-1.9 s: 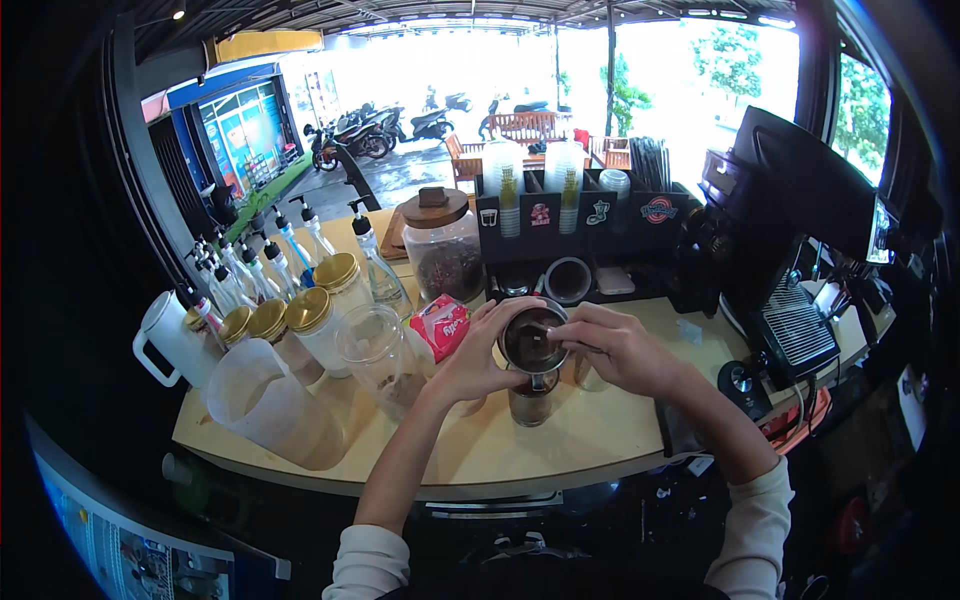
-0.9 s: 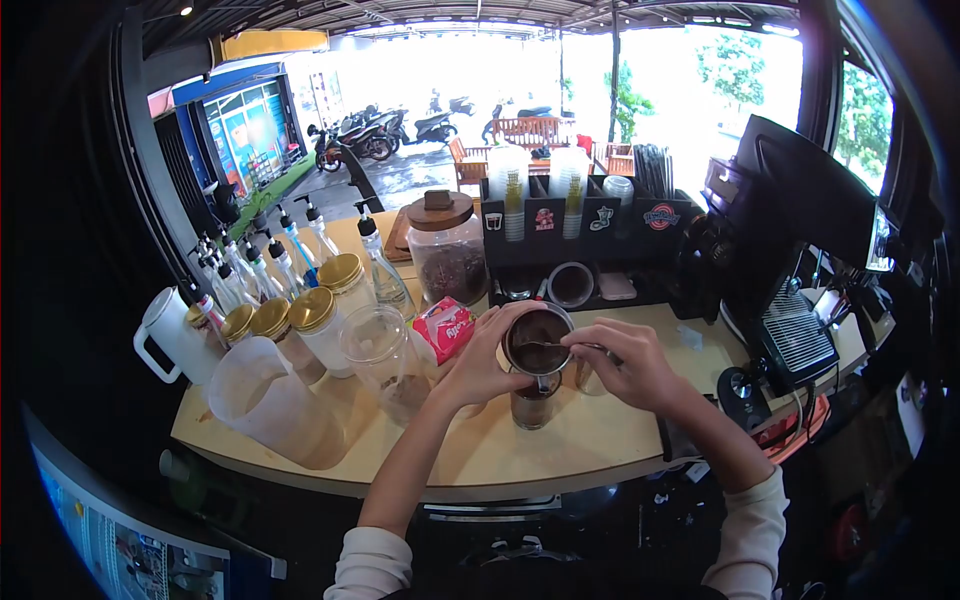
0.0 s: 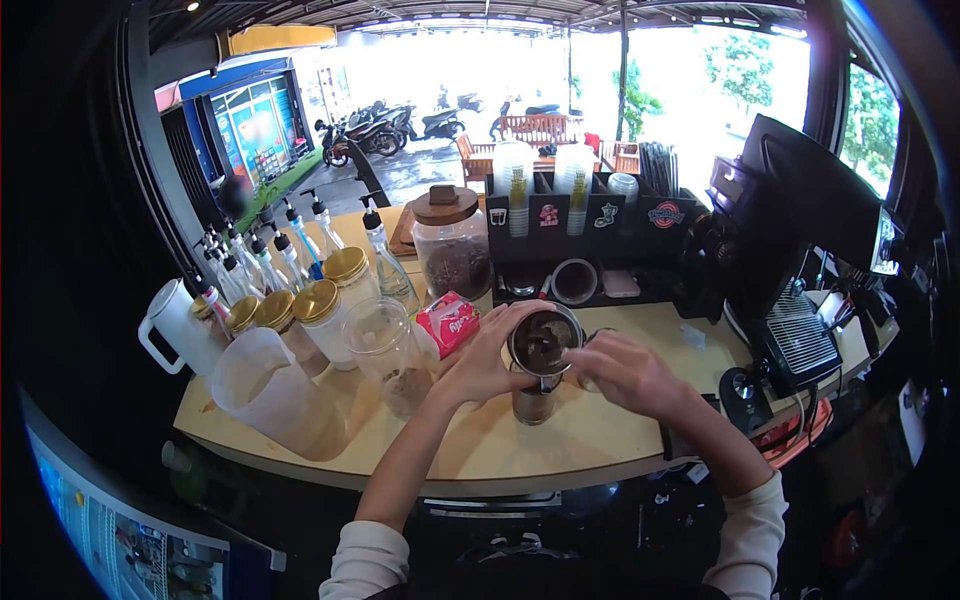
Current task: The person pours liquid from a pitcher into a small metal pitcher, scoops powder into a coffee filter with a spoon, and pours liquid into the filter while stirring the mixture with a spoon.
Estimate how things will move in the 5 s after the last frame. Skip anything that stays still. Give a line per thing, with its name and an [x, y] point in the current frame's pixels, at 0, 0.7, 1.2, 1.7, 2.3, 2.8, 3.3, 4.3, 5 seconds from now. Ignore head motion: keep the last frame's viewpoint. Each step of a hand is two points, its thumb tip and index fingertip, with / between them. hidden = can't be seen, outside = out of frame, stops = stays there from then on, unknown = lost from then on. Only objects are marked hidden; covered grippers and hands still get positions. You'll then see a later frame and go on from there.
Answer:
metal spoon: [561, 351] [571, 339] [566, 346] [561, 337] [571, 323] [566, 319] [567, 307] [551, 345] [541, 363]
left hand: [542, 378]/[550, 307] [537, 379]/[546, 305] [536, 383]/[546, 316] [547, 379]/[533, 315] [530, 372]/[538, 305] [529, 373]/[538, 308] [534, 368]/[518, 303] [534, 379]/[536, 304] [530, 383]/[536, 308]
right hand: [583, 375]/[571, 358] [588, 335]/[580, 336] [580, 333]/[572, 337] [572, 333]/[564, 333] [578, 320]/[573, 320] [570, 310]/[566, 318] [581, 302]/[575, 299] [576, 379]/[557, 356] [572, 390]/[545, 369]

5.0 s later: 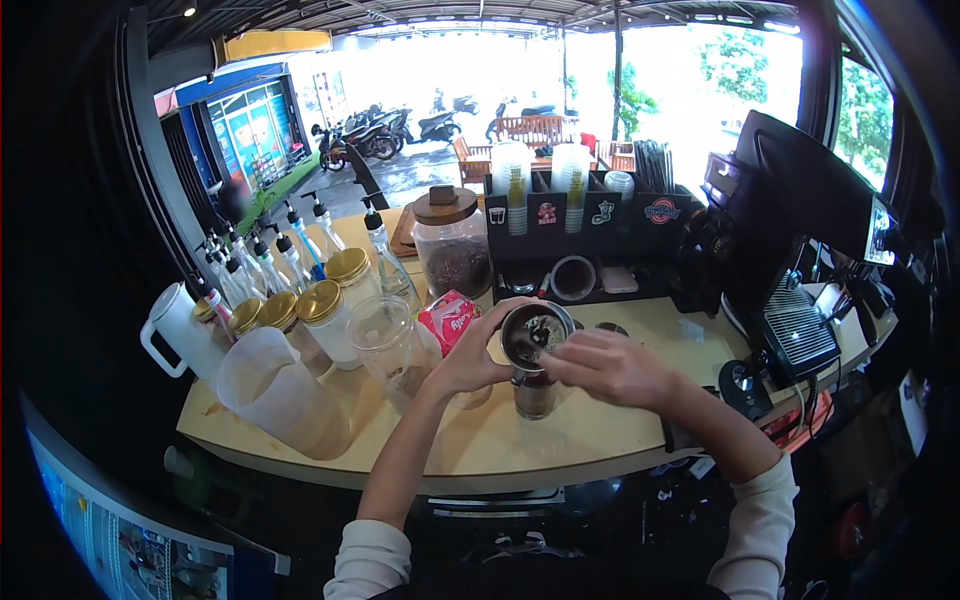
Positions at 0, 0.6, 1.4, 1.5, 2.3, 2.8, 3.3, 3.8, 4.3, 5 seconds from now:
metal spoon: [543, 354] [557, 337] [576, 344] [574, 345] [571, 338] [571, 334] [564, 321] [554, 319] [566, 304] [558, 334]
left hand: [532, 376]/[537, 301] [534, 375]/[545, 304] [543, 371]/[543, 302] [543, 370]/[540, 300] [540, 369]/[534, 302] [542, 365]/[529, 304] [534, 370]/[549, 303] [531, 369]/[540, 301] [538, 367]/[521, 301] [548, 356]/[511, 300]
right hand: [573, 380]/[547, 359] [582, 371]/[561, 352] [582, 351]/[577, 339] [586, 349]/[578, 340] [587, 330]/[577, 330] [583, 327]/[575, 324] [576, 316]/[566, 312] [563, 315]/[555, 314] [574, 296]/[568, 297] [561, 340]/[563, 328]

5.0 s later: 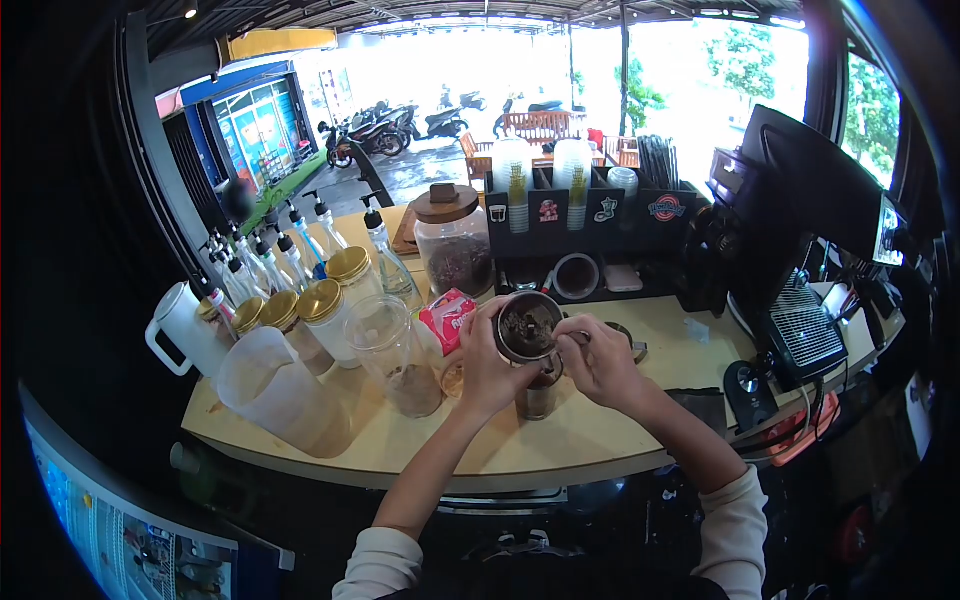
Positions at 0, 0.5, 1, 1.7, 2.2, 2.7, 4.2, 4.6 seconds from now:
metal drip coffee filter: [530, 327] [531, 326] [528, 328] [533, 337] [542, 346] [534, 338] [537, 356] [537, 356]
metal spoon: [555, 336] [562, 324] [561, 328] [557, 334] [544, 323] [556, 315] [524, 319] [500, 323]
left hand: [547, 357]/[509, 301] [548, 358]/[505, 301] [540, 357]/[505, 301] [526, 371]/[521, 306] [528, 376]/[534, 313] [532, 373]/[520, 308] [529, 321]/[526, 314] [494, 317]/[495, 311]
right hand: [558, 342]/[560, 330] [569, 327]/[564, 320] [571, 330]/[566, 323] [568, 326]/[560, 321] [549, 324]/[548, 323] [574, 292]/[566, 298] [634, 335]/[634, 330] [640, 348]/[639, 359]

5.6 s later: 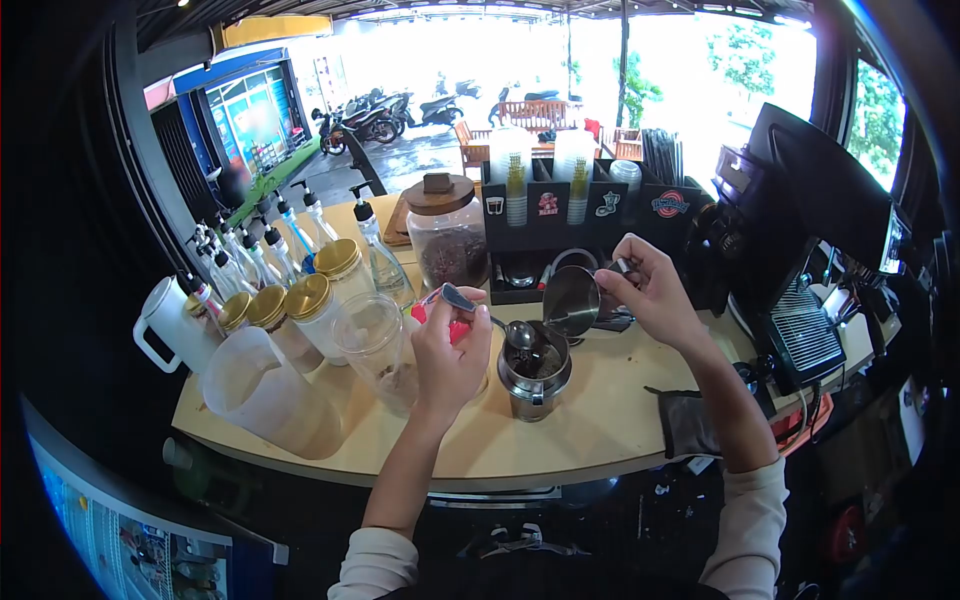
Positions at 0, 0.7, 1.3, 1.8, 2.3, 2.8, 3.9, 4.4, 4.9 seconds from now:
metal spoon: [489, 316] [492, 318] [460, 312] [461, 316] [471, 322] [492, 328] [513, 331] [559, 338] [546, 353]
small steel pitcher: [578, 300] [573, 297] [569, 293] [566, 289] [588, 293] [590, 301] [625, 366] stops
left hand: [483, 309]/[477, 297] [484, 308]/[480, 297] [452, 303]/[448, 290] [453, 309]/[448, 295] [462, 313]/[457, 299] [488, 323]/[487, 312] [512, 329]/[516, 322] [524, 359]/[523, 316] [534, 395]/[524, 322]

